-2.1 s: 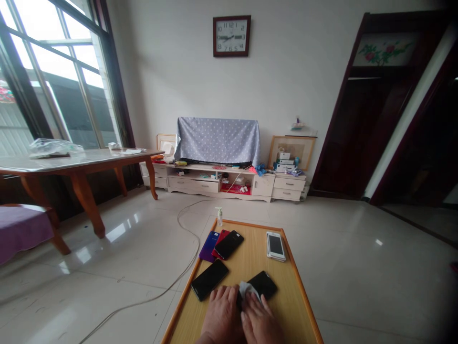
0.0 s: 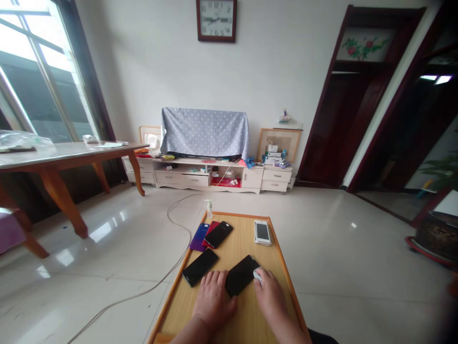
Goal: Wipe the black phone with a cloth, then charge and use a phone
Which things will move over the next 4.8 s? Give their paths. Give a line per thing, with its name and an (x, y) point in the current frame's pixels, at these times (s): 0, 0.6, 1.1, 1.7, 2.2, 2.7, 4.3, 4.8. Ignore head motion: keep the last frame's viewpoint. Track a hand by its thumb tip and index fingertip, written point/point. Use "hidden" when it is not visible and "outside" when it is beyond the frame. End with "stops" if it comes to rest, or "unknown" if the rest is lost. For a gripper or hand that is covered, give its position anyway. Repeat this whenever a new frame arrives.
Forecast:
white wiping cloth: (257, 275) (240, 264) (238, 275) (235, 292) stops
black phone: (241, 274) (230, 267) (226, 274) stops
small white phone: (263, 231) (263, 231) (263, 231) (263, 231) (263, 231) hidden (226, 242) (226, 242)
large white phone: hidden hidden hidden hidden hidden hidden (259, 229) (252, 238)
right hand: (259, 279)/(255, 272) (245, 277)/(236, 270) unknown

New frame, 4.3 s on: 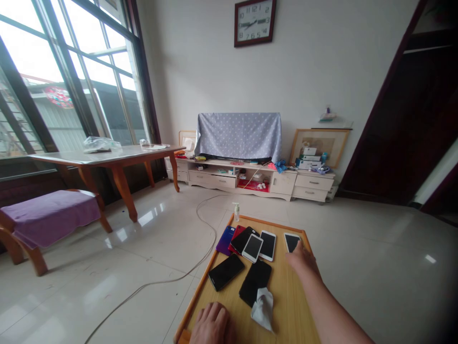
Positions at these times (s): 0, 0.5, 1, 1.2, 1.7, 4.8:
large white phone: (293, 244) (281, 257) (206, 325) (199, 336) outside hidden
left hand: (228, 320)/(227, 325) (226, 326)/(224, 333) outside outside outside unknown
right hand: (289, 254)/(300, 242) (287, 257)/(295, 247) (248, 283)/(251, 273) (246, 284)/(249, 277) (237, 337)/(238, 334) unknown

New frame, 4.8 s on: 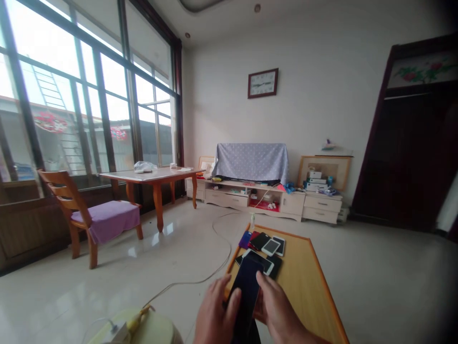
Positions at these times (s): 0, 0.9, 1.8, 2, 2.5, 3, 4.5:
dark blue smartphone: (244, 296) (243, 265) (254, 278) (253, 280) (251, 282) (250, 279) (256, 282)
white charging cable: hidden (245, 326) outside outside outside outside outside
left hand: (236, 293)/(235, 281) (236, 266)/(260, 279) (242, 274)/(271, 289) (241, 274)/(271, 290) (239, 276)/(268, 290) (240, 277)/(262, 286) (246, 277)/(273, 291)

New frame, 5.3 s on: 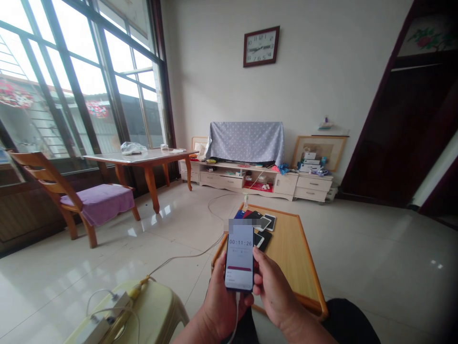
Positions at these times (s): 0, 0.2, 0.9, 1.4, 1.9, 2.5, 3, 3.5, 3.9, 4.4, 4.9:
white charging cable: (237, 315) (236, 314) (235, 313) (235, 315) (238, 320) (241, 324) (235, 323) (231, 323) stops
left hand: (228, 252)/(254, 259) (228, 252)/(254, 258) (225, 252)/(250, 256) (226, 251)/(253, 258) (230, 254)/(254, 261) (236, 257)/(249, 255) (232, 255)/(241, 252) (229, 255)/(235, 250) (227, 254)/(234, 248) (225, 254)/(232, 251) (226, 257)/(235, 257)
right hand: (256, 248)/(245, 261) (254, 249)/(245, 261) (252, 254)/(244, 263) (256, 248)/(242, 256) (257, 237)/(244, 241) (258, 240)/(247, 244) (255, 246)/(244, 248) (251, 252)/(242, 253) (249, 255)/(240, 254) (242, 267)/(236, 250) (245, 263)/(239, 252)

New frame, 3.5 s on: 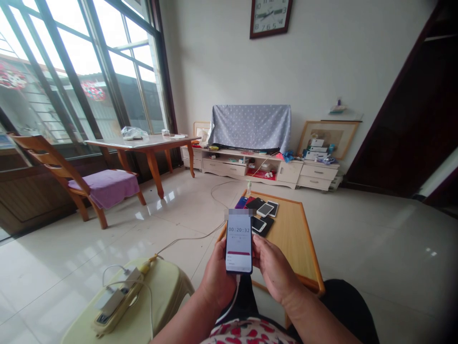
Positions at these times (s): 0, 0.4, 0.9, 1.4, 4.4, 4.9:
dark blue smartphone: (239, 242) (239, 242) (238, 242) (241, 246) (222, 240) (222, 239)
white charging cable: (235, 298) (234, 298) (233, 298) (234, 299) (220, 289) (220, 290)
left hand: (232, 238)/(238, 234) (231, 237)/(237, 232) (229, 237)/(236, 235) (230, 240)/(239, 240) (211, 241)/(224, 244) (217, 245)/(223, 244)
right hand: (255, 236)/(245, 236) (253, 238)/(244, 237) (246, 250)/(240, 234) (248, 246)/(243, 236) (236, 262)/(226, 259) (237, 262)/(226, 261)

